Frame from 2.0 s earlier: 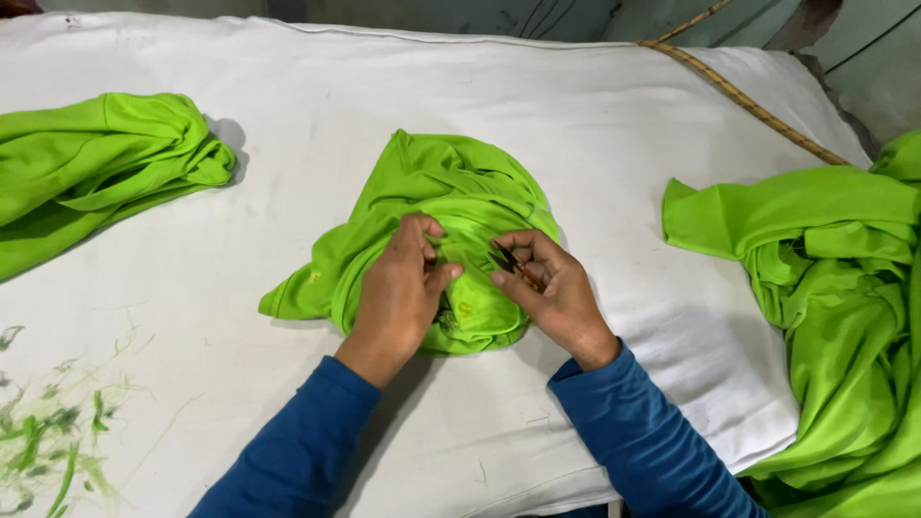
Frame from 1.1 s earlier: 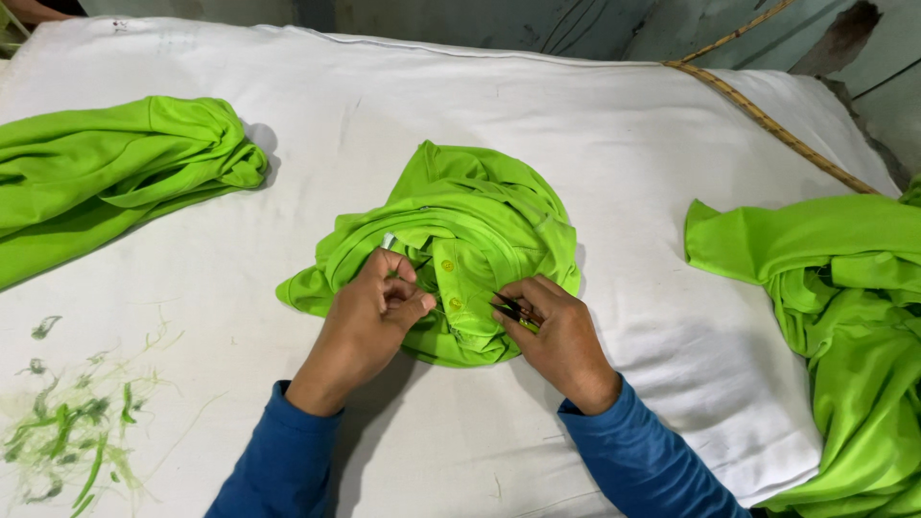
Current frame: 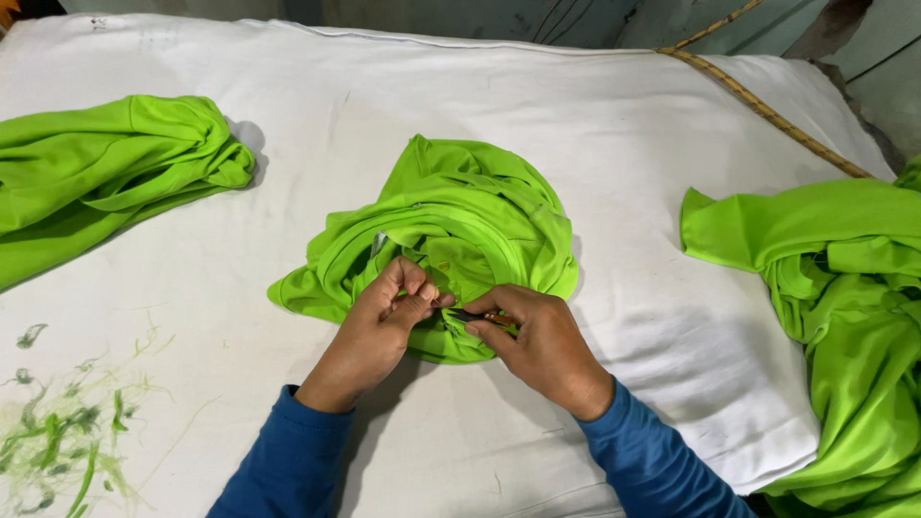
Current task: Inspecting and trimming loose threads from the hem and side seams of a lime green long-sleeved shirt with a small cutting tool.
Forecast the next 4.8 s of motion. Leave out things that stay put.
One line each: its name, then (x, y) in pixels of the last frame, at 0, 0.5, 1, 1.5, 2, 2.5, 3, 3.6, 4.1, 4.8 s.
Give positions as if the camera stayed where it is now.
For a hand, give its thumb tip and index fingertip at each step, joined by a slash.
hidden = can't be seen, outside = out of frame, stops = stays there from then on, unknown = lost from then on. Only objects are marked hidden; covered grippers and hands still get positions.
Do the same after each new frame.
small thread snips: (479, 317) (481, 322) (476, 325) (508, 297) (503, 294) (498, 295) (491, 314) (516, 300) (502, 308) (502, 310)
left hand: (426, 288)/(414, 296) (399, 302)/(383, 309) outside (285, 315)/(279, 308) (470, 314)/(450, 288) (440, 280)/(446, 285) (411, 276)/(418, 285) (411, 354)/(411, 337) (458, 323)/(451, 321) (444, 300)/(444, 305)
right hand: (472, 324)/(466, 309) (471, 327)/(467, 318) (462, 335)/(460, 325) (498, 310)/(493, 289) (500, 299)/(491, 278) (494, 308)/(488, 285) (477, 327)/(476, 300) (494, 303)/(499, 274) (481, 315)/(485, 285) (481, 318)/(484, 290)

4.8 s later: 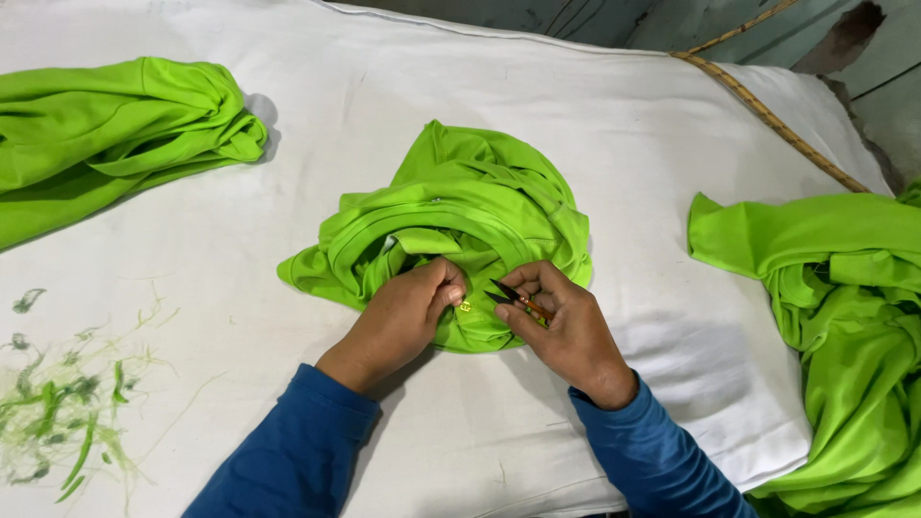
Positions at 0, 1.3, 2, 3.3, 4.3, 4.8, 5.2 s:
small thread snips: (520, 301) (498, 314) (490, 310) (484, 295) (504, 285) (498, 298) (497, 295)
left hand: (462, 288)/(461, 293) (470, 299)/(463, 301) (464, 293)/(459, 294) outside (469, 283)/(466, 284) (465, 275)/(464, 279) (462, 273)/(460, 275)
right hand: (499, 308)/(503, 280) (489, 322)/(487, 309) (477, 317)/(477, 302) (485, 309)/(484, 299) (502, 297)/(498, 280) (486, 308)/(483, 290) (486, 304)/(483, 290)

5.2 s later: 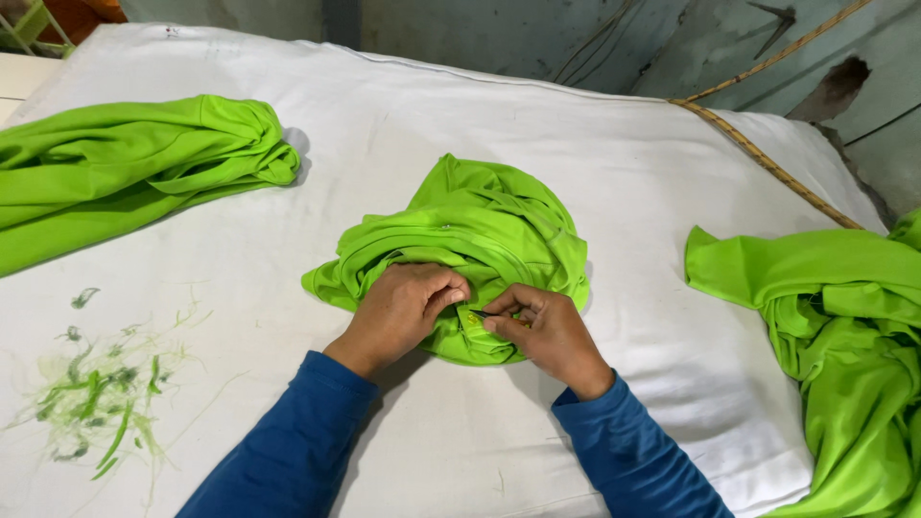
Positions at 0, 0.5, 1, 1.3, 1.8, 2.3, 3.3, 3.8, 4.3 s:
lime green buttoned shirt: (460, 255) (466, 259) (468, 264) (478, 176) (433, 209) (432, 211) (429, 204) (428, 208) (438, 202)
small thread snips: (498, 315) (606, 253) (573, 225) (662, 153) (585, 214) (519, 250) (488, 270) (489, 265) (539, 159)
left hand: (466, 291)/(464, 294) (126, 382)/(108, 362) (420, 273)/(358, 249) (378, 135)/(358, 90) (418, 241)/(405, 254) (447, 275)/(448, 256) (422, 252)/(425, 249) (382, 240)/(397, 189) (448, 173)/(445, 178)
right hand: (488, 323)/(486, 310) (576, 255)/(584, 228) (526, 241)/(540, 225) (600, 138)/(625, 130) (550, 211)/(562, 190) (485, 255)/(478, 245) (467, 277)/(462, 247) (475, 261)/(477, 251) (524, 154)/(517, 152)

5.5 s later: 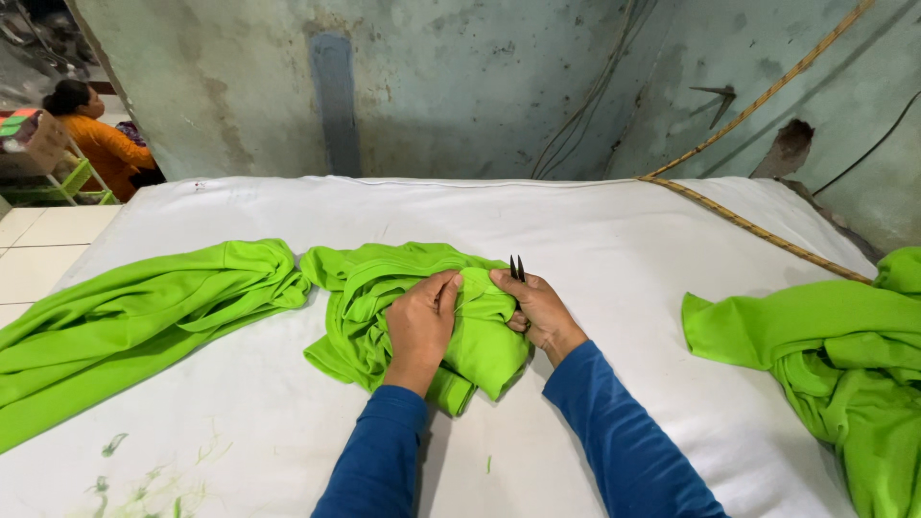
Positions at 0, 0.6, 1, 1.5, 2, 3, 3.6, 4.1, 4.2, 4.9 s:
lime green buttoned shirt: (424, 314) (427, 314) (425, 316) (422, 318) (413, 320) (385, 343) (385, 343) (429, 318) stops
small thread snips: (518, 273) (481, 279) (469, 278) (470, 280) (473, 291) (483, 301) (496, 294) (515, 278) (518, 270) (515, 283)
left hand: (457, 279)/(457, 275) (447, 278)/(449, 274) (447, 280)/(450, 276) (446, 281)/(449, 280) (443, 280)/(448, 279) (247, 391)/(247, 383) (210, 384)/(200, 361) (464, 291)/(469, 275) (473, 292)/(472, 277) (479, 290)/(480, 290)
right hand: (493, 274)/(490, 282) (474, 288)/(477, 267) (472, 283)/(468, 274) (472, 282)/(469, 275) (470, 293)/(465, 283) (459, 306)/(458, 293) (476, 300)/(476, 286) (497, 284)/(497, 279) (502, 281)/(498, 280) (496, 291)/(486, 284)

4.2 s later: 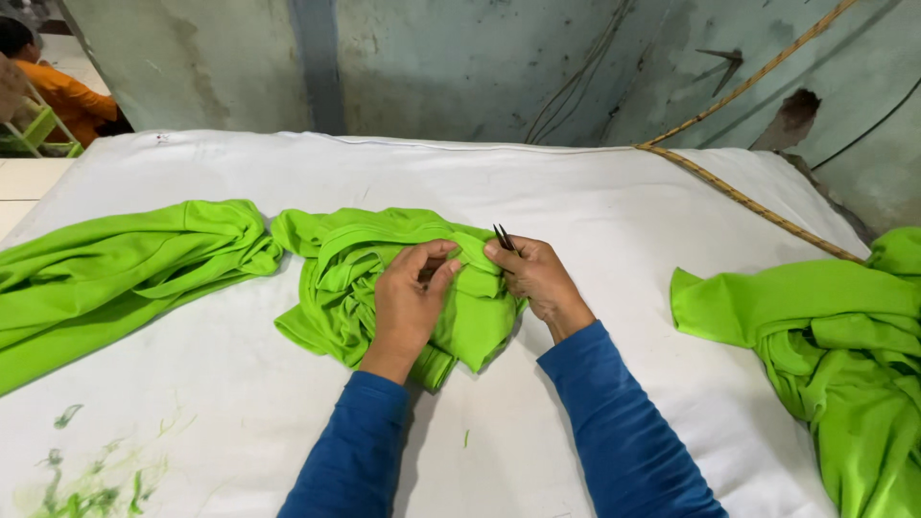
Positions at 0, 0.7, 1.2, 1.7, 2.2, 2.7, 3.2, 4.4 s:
lime green buttoned shirt: (410, 288) (405, 287) (405, 291) (397, 291) (391, 300) (391, 300) (394, 291) (409, 306)
small thread snips: (505, 242) (501, 256) (503, 245) (464, 263) (502, 252) (503, 244) hidden hidden
left hand: (455, 265)/(455, 249) (462, 263)/(463, 263) (434, 252)/(442, 253) (437, 253)/(445, 253) (300, 295)/(301, 294) outside/(27, 490) (351, 288)/(330, 262) (312, 260)/(326, 248)
right hand: (487, 253)/(484, 252) (481, 264)/(470, 256) (483, 255)/(496, 227) (472, 273)/(468, 262) (489, 258)/(494, 248) (490, 254)/(499, 235) (436, 306)/(434, 260) (558, 279)/(553, 285)

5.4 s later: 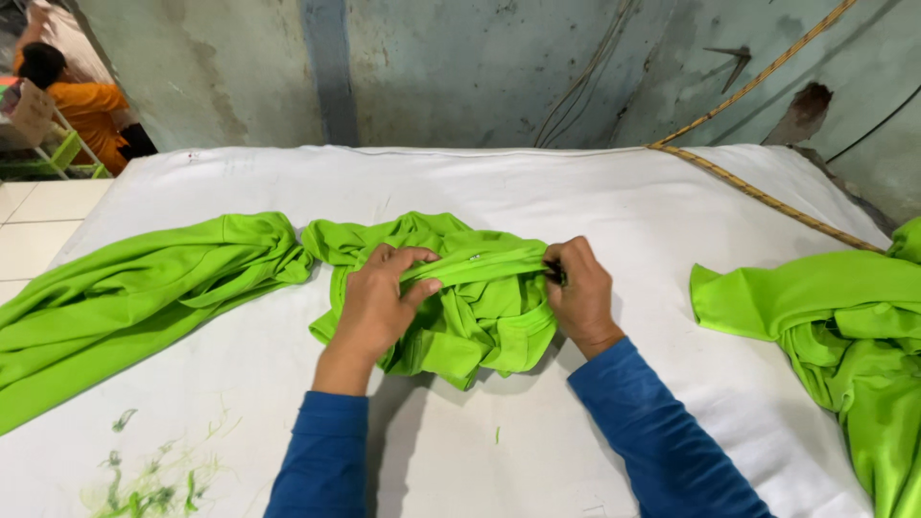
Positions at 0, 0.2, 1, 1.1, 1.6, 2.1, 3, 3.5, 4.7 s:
small thread snips: (555, 270) (554, 272) (523, 268) (527, 268) (524, 270) (528, 267) (529, 269) (526, 271) (510, 277)
left hand: (437, 284)/(436, 258) (458, 277)/(455, 257) (448, 253)/(449, 256) (452, 249)/(452, 244) (462, 267)/(466, 270) (439, 254)/(443, 252) (446, 266)/(455, 270) (477, 284)/(477, 284) (445, 252)/(430, 255)
right hand: (551, 265)/(549, 259) (550, 263)/(547, 261) (487, 256)/(492, 274) (490, 256)/(497, 274) (486, 260)/(495, 277) (498, 260)/(499, 271) (503, 264)/(501, 270) (497, 264)/(499, 277) (492, 285)/(508, 251)

